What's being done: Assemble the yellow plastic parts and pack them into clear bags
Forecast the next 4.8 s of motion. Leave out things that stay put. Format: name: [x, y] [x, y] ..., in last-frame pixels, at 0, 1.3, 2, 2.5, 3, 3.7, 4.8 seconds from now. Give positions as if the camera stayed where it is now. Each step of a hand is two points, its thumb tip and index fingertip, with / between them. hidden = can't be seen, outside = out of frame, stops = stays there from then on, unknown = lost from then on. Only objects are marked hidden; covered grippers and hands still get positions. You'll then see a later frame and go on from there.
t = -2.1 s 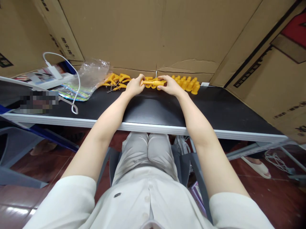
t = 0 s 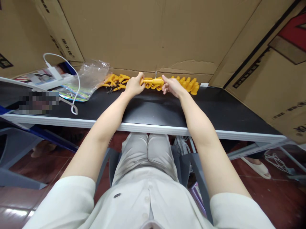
left hand: [143, 85]/[145, 79] [147, 84]/[145, 79] [147, 84]/[144, 79] [146, 83]/[145, 77] [145, 83]/[145, 75] [142, 82]/[143, 73] [134, 91]/[130, 83]
right hand: [158, 70]/[159, 82] [157, 78]/[158, 77] [157, 68]/[160, 81] [158, 67]/[160, 79] [159, 66]/[158, 77] [154, 72]/[158, 78] unknown

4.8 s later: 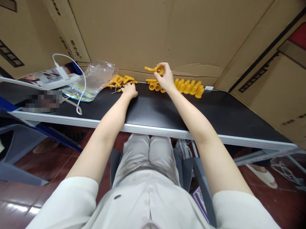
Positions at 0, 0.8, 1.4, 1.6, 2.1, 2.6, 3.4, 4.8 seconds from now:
yellow Y-shaped plastic fork with bead chain: [128, 78] [128, 78] [128, 78] [128, 78] [132, 81] [135, 73] [141, 77] [149, 84]
yellow hollow plastic handle: hidden hidden hidden hidden hidden [186, 84] [166, 85] [165, 83]
left hand: [138, 92]/[135, 84] [136, 93]/[134, 86] [129, 92]/[127, 84] [130, 92]/[128, 83] [132, 87]/[132, 77] [140, 73]/[134, 67] [144, 71]/[135, 67] [151, 88]/[151, 83]

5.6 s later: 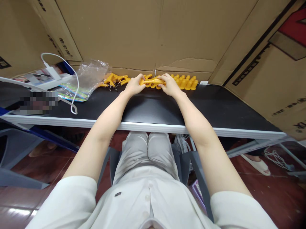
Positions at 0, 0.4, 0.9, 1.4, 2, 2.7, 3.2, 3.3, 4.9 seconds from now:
yellow Y-shaped plastic fork with bead chain: [143, 81] [143, 81] [142, 81] [143, 79] [143, 79] [143, 79] [142, 79] [142, 79] [152, 68]
yellow hollow plastic handle: [158, 81] [157, 81] [156, 81] [158, 79] [157, 79] [157, 79] [156, 79] [156, 79] [158, 72]
left hand: [142, 86]/[145, 82] [142, 87]/[144, 80] [142, 85]/[144, 78] [143, 84]/[146, 74] [145, 84]/[145, 76] [145, 84]/[145, 75] [144, 85]/[144, 76] [144, 85]/[145, 75] [133, 89]/[133, 80]
right hand: [156, 85]/[154, 79] [154, 85]/[154, 75] [154, 79]/[159, 81] [160, 66]/[157, 79] [160, 67]/[156, 79] [155, 77]/[156, 76] [156, 76]/[157, 77] [155, 76]/[157, 77] [152, 75]/[152, 69]

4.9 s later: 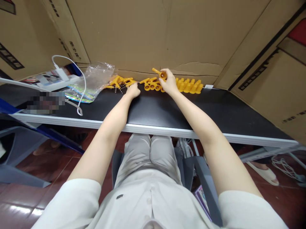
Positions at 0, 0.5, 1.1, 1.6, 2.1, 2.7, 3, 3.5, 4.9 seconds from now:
yellow Y-shaped plastic fork with bead chain: [157, 71] [140, 80] [141, 80] [141, 80] [141, 80] [141, 80] hidden hidden hidden
yellow hollow plastic handle: [163, 75] [143, 84] [142, 86] [141, 86] [141, 86] [141, 86] [141, 86] hidden hidden
yellow Y-shaped plastic fork with bead chain: [131, 83] [131, 83] [133, 82] [133, 86] [132, 87] [135, 79] [138, 80] [147, 85] [148, 85]
yellow hollow plastic handle: hidden hidden hidden hidden hidden [182, 92] [181, 92] [170, 86] [164, 85]
left hand: [138, 91]/[138, 83] [130, 92]/[130, 85] [129, 85]/[131, 81] [130, 78]/[131, 72] [133, 82]/[133, 76] [134, 83]/[136, 81] [138, 83]/[138, 79] [147, 88]/[148, 84] [146, 89]/[149, 85]
right hand: [158, 78]/[158, 72] [145, 85]/[138, 82] [146, 86]/[144, 79] [190, 83]/[188, 75] [183, 91]/[180, 84] [182, 91]/[183, 85] [178, 94]/[180, 90] [171, 89]/[170, 84] [159, 86]/[164, 84]

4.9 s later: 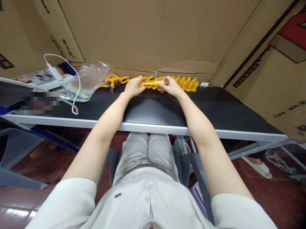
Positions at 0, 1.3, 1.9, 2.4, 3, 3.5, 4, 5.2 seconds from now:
left hand: [142, 87]/[145, 83] [144, 85]/[146, 79] [143, 86]/[145, 80] [144, 85]/[146, 77] stops
right hand: [155, 84]/[160, 82] [161, 68]/[157, 84] [157, 75]/[160, 83] [161, 70]/[159, 82] [164, 68]/[164, 85] [159, 82]/[162, 78] [158, 82]/[161, 78] [160, 70]/[161, 83]

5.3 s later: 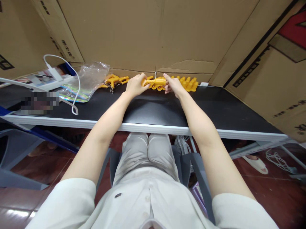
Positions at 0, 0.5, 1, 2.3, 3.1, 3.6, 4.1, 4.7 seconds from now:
yellow Y-shaped plastic fork with bead chain: [145, 81] [145, 81] [144, 81] [145, 81] [145, 80] [153, 75] [177, 68] [166, 79]
yellow hollow plastic handle: [160, 81] [160, 81] [159, 81] [159, 81] [160, 80] [168, 76] [182, 76] [170, 84]
left hand: [148, 86]/[147, 79] [147, 86]/[146, 79] [146, 85]/[145, 80] [147, 86]/[147, 80] [147, 85]/[147, 78] [150, 88]/[151, 74] [148, 88]/[149, 89] [148, 89]/[148, 91]
right hand: [161, 69]/[161, 83] [162, 68]/[160, 84] [157, 76]/[159, 80] [159, 68]/[161, 84] [161, 65]/[159, 78] [170, 64]/[167, 76] [171, 72]/[175, 74] [167, 83]/[170, 76]

